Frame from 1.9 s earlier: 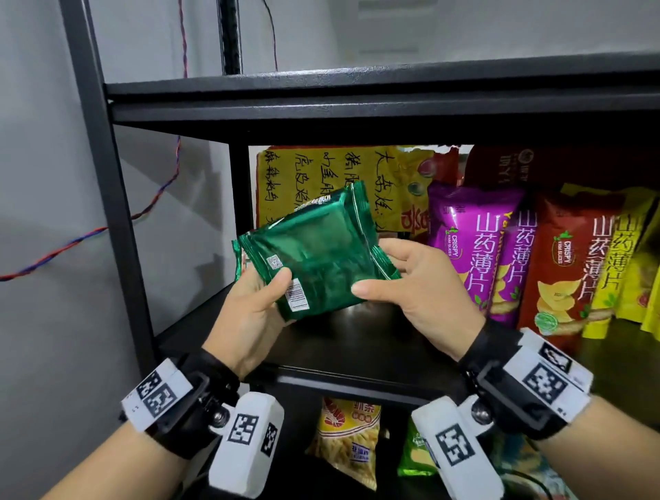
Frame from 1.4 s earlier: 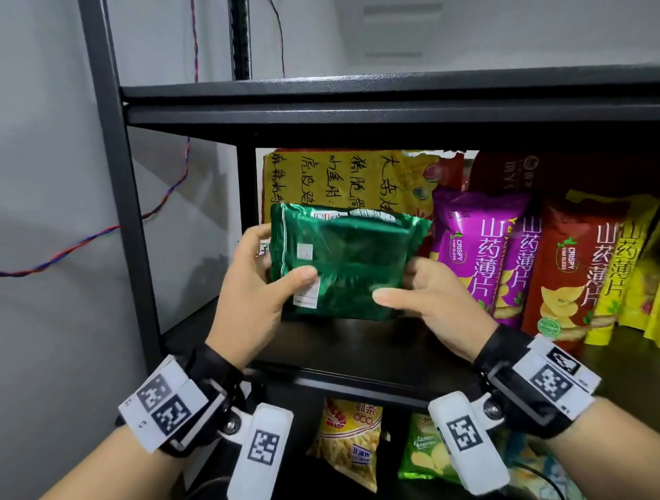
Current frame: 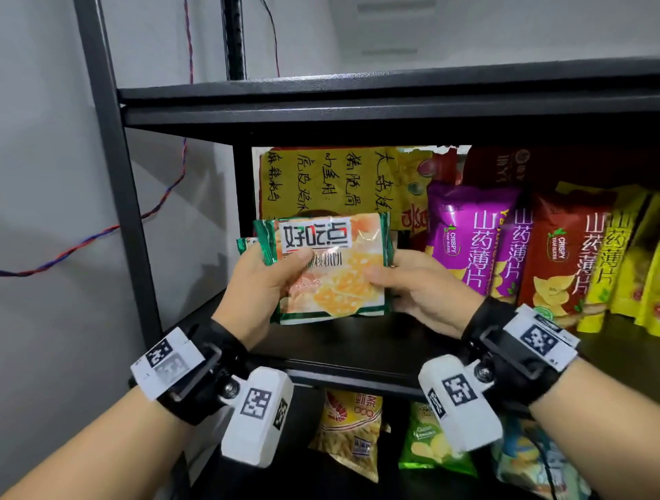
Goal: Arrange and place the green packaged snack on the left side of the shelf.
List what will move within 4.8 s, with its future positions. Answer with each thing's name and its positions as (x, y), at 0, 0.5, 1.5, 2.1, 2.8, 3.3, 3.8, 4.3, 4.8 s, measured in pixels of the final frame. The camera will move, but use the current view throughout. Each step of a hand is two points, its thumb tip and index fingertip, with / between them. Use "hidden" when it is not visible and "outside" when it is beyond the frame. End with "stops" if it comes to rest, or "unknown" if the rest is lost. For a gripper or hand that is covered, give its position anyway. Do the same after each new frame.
green walnut biscuit pack: (328, 267) (315, 296) (284, 277) (285, 276) stops
green walnut biscuit pack: (372, 247) (372, 247) (364, 259) (381, 253) (385, 307) (383, 308) (385, 309) (384, 291) (389, 286)
left hand: (307, 253)/(313, 238) (300, 281)/(295, 264) (285, 293)/(249, 250) (285, 262)/(236, 227) (327, 264)/(328, 283) (326, 287)/(335, 289) (325, 329)/(325, 313) (318, 292)/(314, 285) (315, 273)/(326, 262)
right hand: (362, 274)/(352, 260) (341, 320)/(347, 304) (364, 257)/(390, 260) (380, 245)/(405, 256) (432, 255)/(399, 253) (424, 281)/(408, 280) (424, 331)/(406, 309) (440, 290)/(431, 299) (432, 277)/(409, 290)

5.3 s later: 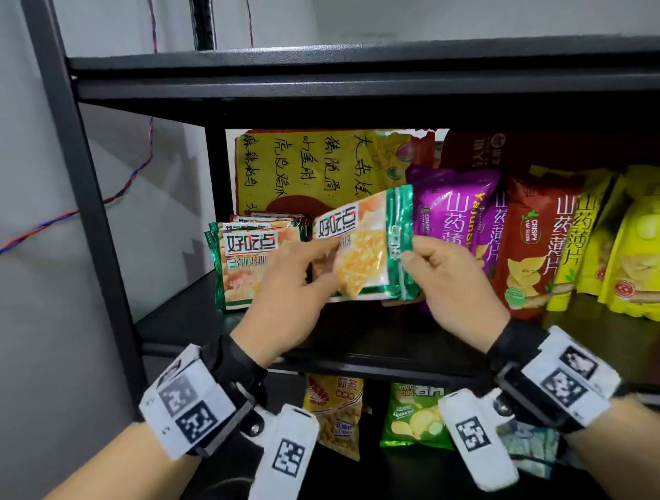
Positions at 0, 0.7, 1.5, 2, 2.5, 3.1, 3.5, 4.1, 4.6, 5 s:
green walnut biscuit pack: (260, 265) (260, 265) (260, 265) (260, 265) (258, 260) (265, 267) (273, 267) (280, 271) (357, 275) (352, 266)
green walnut biscuit pack: (363, 247) (335, 251) (349, 247) (334, 240) (363, 235) (349, 240) (343, 242) (345, 217) stops
green walnut biscuit pack: (253, 226) (253, 226) (253, 226) (253, 226) (253, 226) (253, 226) (246, 224) (234, 244) (348, 230) (347, 228)
left hand: (345, 273)/(343, 260) (310, 260)/(320, 242) (388, 284)/(361, 238) (310, 254)/(313, 224) (235, 236)/(224, 229) (208, 258)/(224, 255) (224, 261)/(226, 254) (233, 262)/(236, 253) (327, 240)/(316, 242) (312, 235)/(314, 233)
right hand: (400, 250)/(393, 272) (418, 225)/(414, 247) (376, 293)/(369, 250) (375, 253)/(396, 205) (373, 251)/(380, 231) (360, 245)/(380, 249) (357, 235)/(369, 234) (291, 272)/(323, 257) (365, 284)/(383, 270) (362, 272)/(383, 262)

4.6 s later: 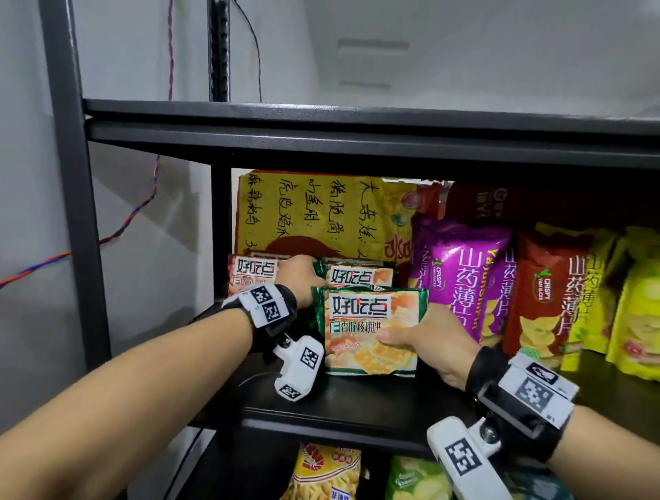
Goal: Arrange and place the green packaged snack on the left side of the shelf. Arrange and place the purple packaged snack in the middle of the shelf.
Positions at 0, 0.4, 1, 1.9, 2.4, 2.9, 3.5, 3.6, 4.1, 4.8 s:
green walnut biscuit pack: (370, 332) (363, 319) (345, 297) (346, 341) stops
green walnut biscuit pack: (356, 277) (352, 274) (348, 264) hidden hidden hidden hidden hidden hidden hidden
purple yam chips bag: (460, 280) (460, 280) (460, 280) (464, 296) (436, 318) (400, 324) (418, 303) (413, 324) (416, 279) (347, 285)
left hand: (331, 285)/(320, 287) (315, 278)/(317, 276) (324, 300)/(309, 261) (444, 276)/(440, 258) (430, 237)/(422, 229) (414, 331)/(379, 274) (382, 370)/(407, 273) (415, 398)/(435, 282) (419, 309)/(421, 246) (312, 198)/(307, 188)
right hand: (374, 338)/(390, 320) (368, 322)/(388, 310) (348, 307)/(390, 287) (471, 243)/(492, 246) (435, 245)/(422, 256) (398, 307)/(383, 288) (417, 283)/(376, 292) (414, 275)/(370, 295) (433, 262)/(369, 315) (392, 339)/(374, 327)

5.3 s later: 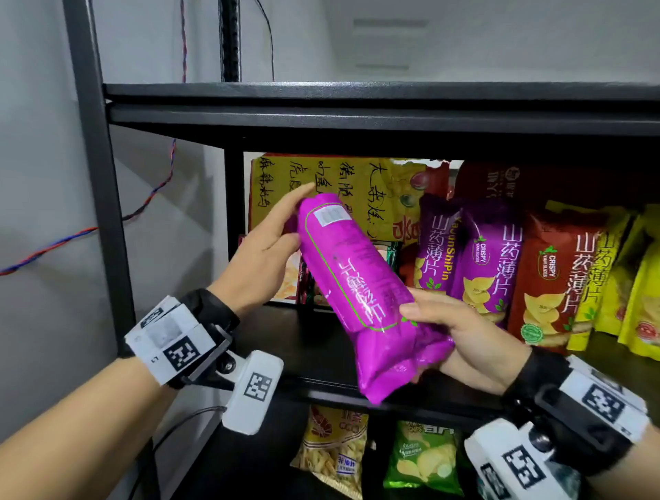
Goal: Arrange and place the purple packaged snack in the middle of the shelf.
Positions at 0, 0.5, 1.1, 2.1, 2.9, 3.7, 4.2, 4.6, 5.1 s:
purple yam chips bag: (363, 294) (356, 232) (361, 254) (401, 268) (394, 264) (424, 244) (428, 250) (454, 199) hidden
purple yam chips bag: (437, 245) (437, 245) (437, 245) (463, 252) (456, 258) (568, 286) (589, 285) (602, 282) (591, 286)
left hand: (301, 241)/(317, 190) (366, 273)/(354, 228) (372, 238)/(363, 238) (413, 286)/(388, 256) (403, 276)/(376, 253) (425, 258)/(406, 233) (420, 247)/(417, 245) (515, 237)/(497, 219) (492, 211)/(494, 212)
right hand: (392, 313)/(367, 303) (435, 227)/(374, 281) (390, 286)/(376, 294) (430, 273)/(450, 265) (418, 268)/(447, 254) (483, 314)/(513, 279) (494, 317)/(503, 281) (486, 321)/(475, 277) (523, 208)/(547, 257)

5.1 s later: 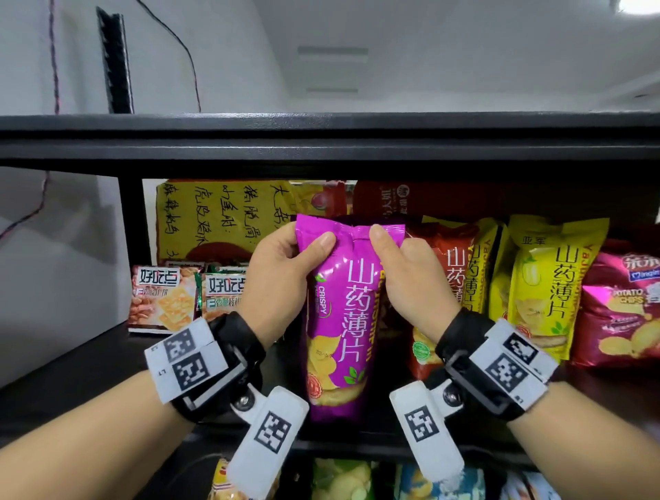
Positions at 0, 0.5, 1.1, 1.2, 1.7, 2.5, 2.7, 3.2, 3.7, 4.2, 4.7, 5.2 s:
purple yam chips bag: (343, 314) (311, 307) (311, 300) (314, 296) (298, 289) (290, 283) (291, 278) (271, 266) (299, 268) (289, 311) (315, 269) (318, 277)
purple yam chips bag: (376, 241) (376, 241) (376, 241) (376, 241) (376, 241) (376, 241) (376, 241) (376, 241) (376, 241) (376, 241) (384, 287) (388, 286)
left hand: (331, 235)/(339, 235) (326, 265)/(326, 267) (295, 240)/(302, 268) (285, 240)/(297, 229) (310, 353)/(311, 237) (270, 267)/(310, 279) (259, 248)/(287, 302) (280, 316)/(290, 292) (321, 373)/(265, 271) (301, 323)/(288, 286) (326, 275)/(303, 256) (326, 281)/(301, 265)
right hand: (370, 229)/(393, 276) (331, 240)/(313, 280) (292, 266)/(282, 284) (301, 255)/(292, 275) (291, 258)/(274, 270) (320, 229)/(292, 271) (324, 247)/(324, 244) (315, 276)/(316, 252) (265, 285)/(273, 267) (298, 316)/(289, 305) (383, 295)/(410, 281) (372, 297)/(402, 286)

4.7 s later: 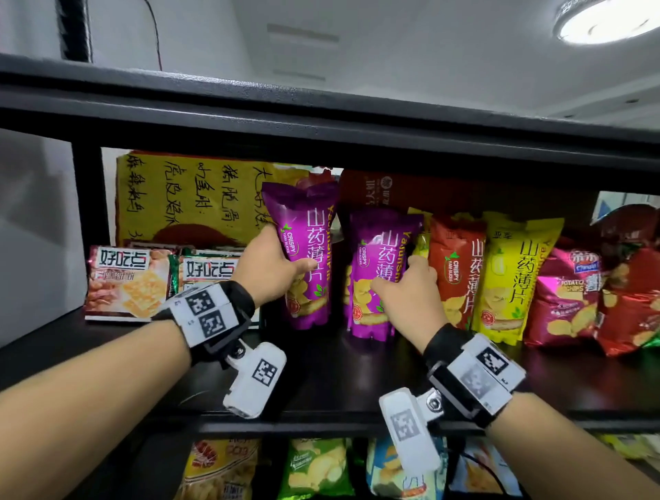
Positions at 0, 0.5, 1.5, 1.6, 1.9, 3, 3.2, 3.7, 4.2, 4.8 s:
purple yam chips bag: (305, 255) (304, 263) (282, 214) stops
purple yam chips bag: (377, 273) (378, 272) (341, 305) (340, 305) (338, 308) (379, 328) (390, 331) (343, 276) (316, 334) (355, 285)
left hand: (316, 261)/(292, 241) (312, 267)/(286, 251) (334, 225)/(343, 238) (328, 222)/(341, 242) (348, 259)/(343, 250) (367, 390)/(373, 245) (373, 375)/(389, 252) (357, 280)/(345, 188) (314, 213)/(302, 229) (338, 296)/(347, 289)
right hand: (372, 281)/(395, 269) (357, 284)/(384, 274) (357, 227)/(331, 254) (361, 224)/(338, 260) (356, 234)/(328, 269) (376, 249)/(323, 276) (377, 241)/(333, 305) (333, 354)/(338, 242) (322, 338)/(314, 296) (367, 273)/(320, 304)

